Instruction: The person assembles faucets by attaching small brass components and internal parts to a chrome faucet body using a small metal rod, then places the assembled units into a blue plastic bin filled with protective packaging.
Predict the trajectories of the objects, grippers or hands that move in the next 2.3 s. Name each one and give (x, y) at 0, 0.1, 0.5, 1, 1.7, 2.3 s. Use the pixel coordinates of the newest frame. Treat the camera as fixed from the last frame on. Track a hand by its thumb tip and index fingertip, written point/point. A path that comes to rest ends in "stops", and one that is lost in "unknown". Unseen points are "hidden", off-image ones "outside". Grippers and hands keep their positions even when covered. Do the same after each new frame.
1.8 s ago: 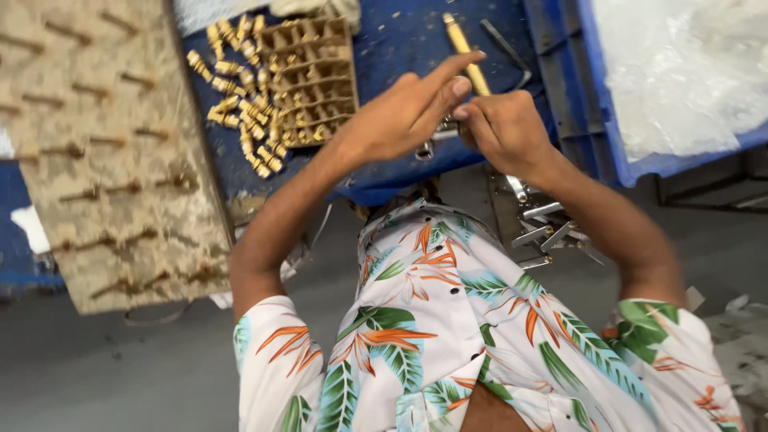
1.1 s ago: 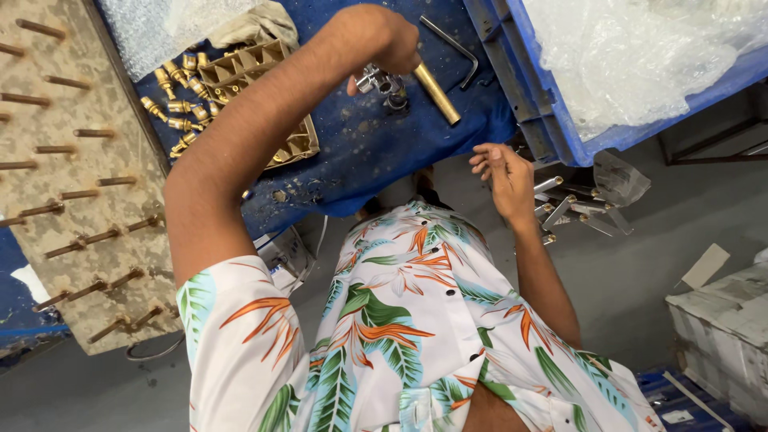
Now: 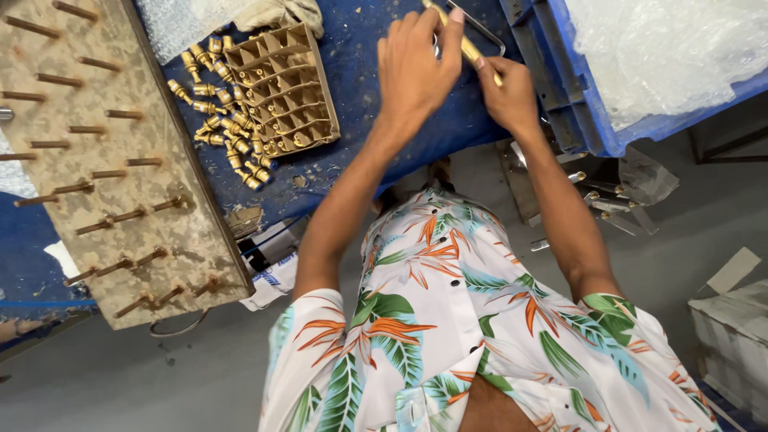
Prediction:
brass rod tool: (466, 46) (467, 63) (500, 110) (515, 120) (516, 120) (523, 115)
left hand: (458, 22)/(440, 38) (456, 12)/(450, 21) (467, 20)/(448, 43) (458, 31)/(455, 49) (459, 23)/(453, 26) (429, 8)/(426, 42)
right hand: (480, 60)/(479, 68) (488, 75)/(484, 102) (506, 136)/(506, 129) (505, 146)/(508, 138) (514, 144)/(521, 134) (517, 141)/(520, 134)

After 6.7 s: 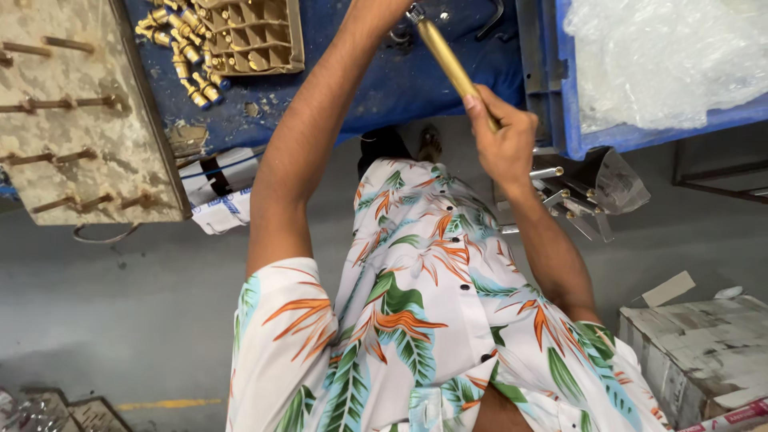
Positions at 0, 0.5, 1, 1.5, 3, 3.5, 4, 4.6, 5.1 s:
brass rod tool: (456, 72) (452, 77) (491, 123) (517, 69) (468, 71) stops
chrome faucet body: hidden hidden (426, 57) (383, 94) (243, 172) (255, 192) (246, 183) (302, 156) (339, 161)
brass valve cartridge: hidden hidden hidden (412, 45) (226, 142) (234, 160) (226, 156) (290, 118) (337, 124)
brass valve cartridge: hidden hidden hidden hidden hidden hidden (223, 21) (336, 162) (376, 155)
right hand: (467, 98)/(466, 85) (463, 103)/(467, 86) (507, 167)/(503, 159) (519, 101)/(534, 86) outside (237, 19)/outside (222, 26)/(217, 11) (333, 168)/(328, 150) (368, 152)/(383, 153)

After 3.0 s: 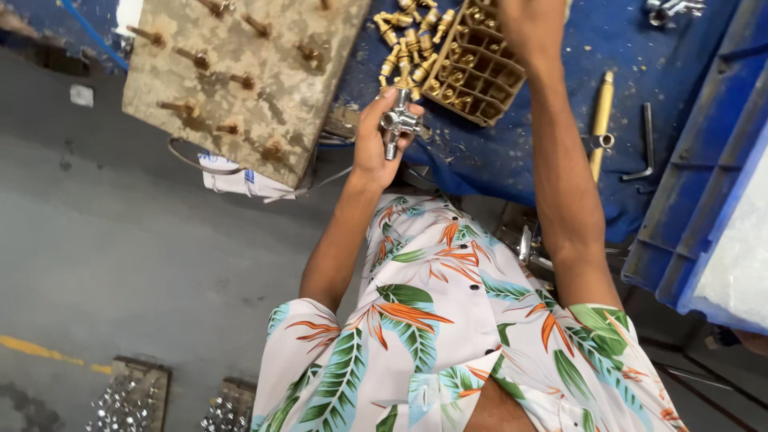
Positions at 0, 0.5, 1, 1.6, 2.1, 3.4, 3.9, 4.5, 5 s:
brass rod tool: (601, 125) (601, 125) (601, 125) (601, 125) (601, 125) (620, 172) (614, 221) (604, 208) (614, 206)
chrome faucet body: (400, 122) (388, 147) (397, 134) (492, 132) (528, 152) (643, 144) (612, 133) (603, 143) (612, 143)
brass valve cartridge: (404, 86) (389, 107) (398, 99) (507, 94) (549, 119) hidden hidden hidden hidden
brass valve cartridge: hidden hidden outside (534, 151) (540, 164) hidden hidden hidden hidden
left hand: (388, 93)/(403, 98) (376, 120)/(391, 118) (387, 101)/(396, 94) (496, 115)/(502, 94) (538, 132)/(541, 118) (661, 155)/(655, 147) (651, 104)/(649, 85) (640, 134)/(657, 144) (649, 129)/(657, 136)
right hand: outside outside outside (521, 155)/(540, 137) (539, 158)/(542, 165) (609, 207)/(591, 201) (605, 253)/(601, 242) (602, 234)/(591, 225) (613, 227)/(605, 222)

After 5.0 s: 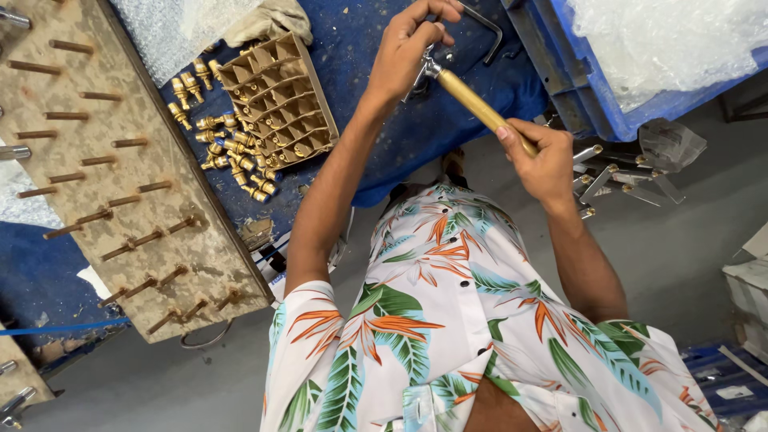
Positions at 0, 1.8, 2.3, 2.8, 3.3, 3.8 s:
brass rod tool: (484, 110) (485, 107) (480, 94) (490, 96) (495, 96) (530, 91)
chrome faucet body: (425, 68) (417, 52) (419, 57) (422, 61) (428, 62) (435, 58)
left hand: (436, 28)/(454, 21) outside/(394, 13) unknown
right hand: (500, 128)/(500, 123) (514, 129)/(505, 126) (498, 117)/(496, 100) (508, 118)/(505, 101) (515, 117)/(518, 96) (564, 123)/(560, 103)

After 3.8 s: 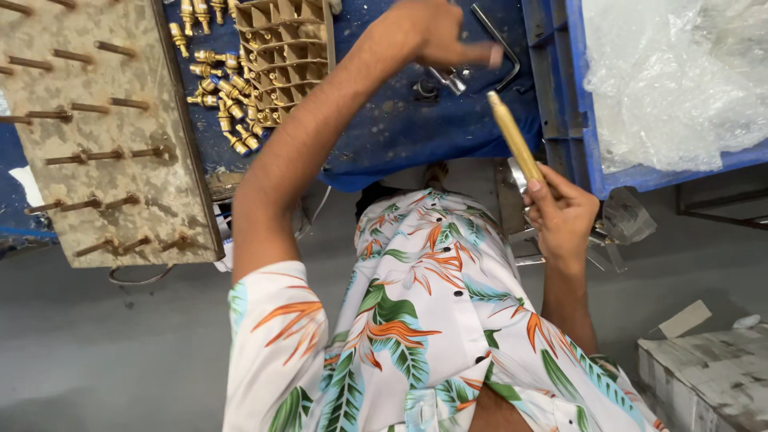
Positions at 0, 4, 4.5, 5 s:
brass rod tool: (516, 142) (492, 59) (468, 95) (468, 95)
chrome faucet body: hidden (266, 45) (249, 187) (247, 165)
left hand: (497, 48)/(451, 29) outside/(268, 7) (226, 183)/(248, 157) (223, 159)/(248, 130)
right hand: (533, 181)/(535, 162) (502, 90)/(500, 80) (321, 80)/(322, 73) (330, 91)/(324, 87)

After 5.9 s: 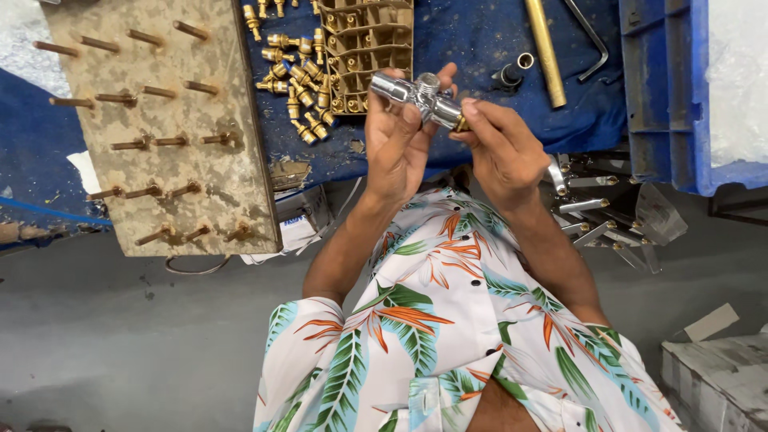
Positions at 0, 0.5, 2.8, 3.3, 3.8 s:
brass rod tool: (545, 46) (545, 46) (575, 113) (578, 108) (584, 138)
chrome faucet body: (418, 98) (436, 93) hidden hidden hidden
brass valve cartridge: (463, 122) (493, 115) hidden hidden hidden
left hand: (413, 110)/(405, 73) (439, 103)/(421, 67) unknown
right hand: (462, 123)/(467, 105) (479, 139)/(496, 109) (557, 141)/(560, 131) (559, 136)/(563, 125) (573, 170)/(575, 157)

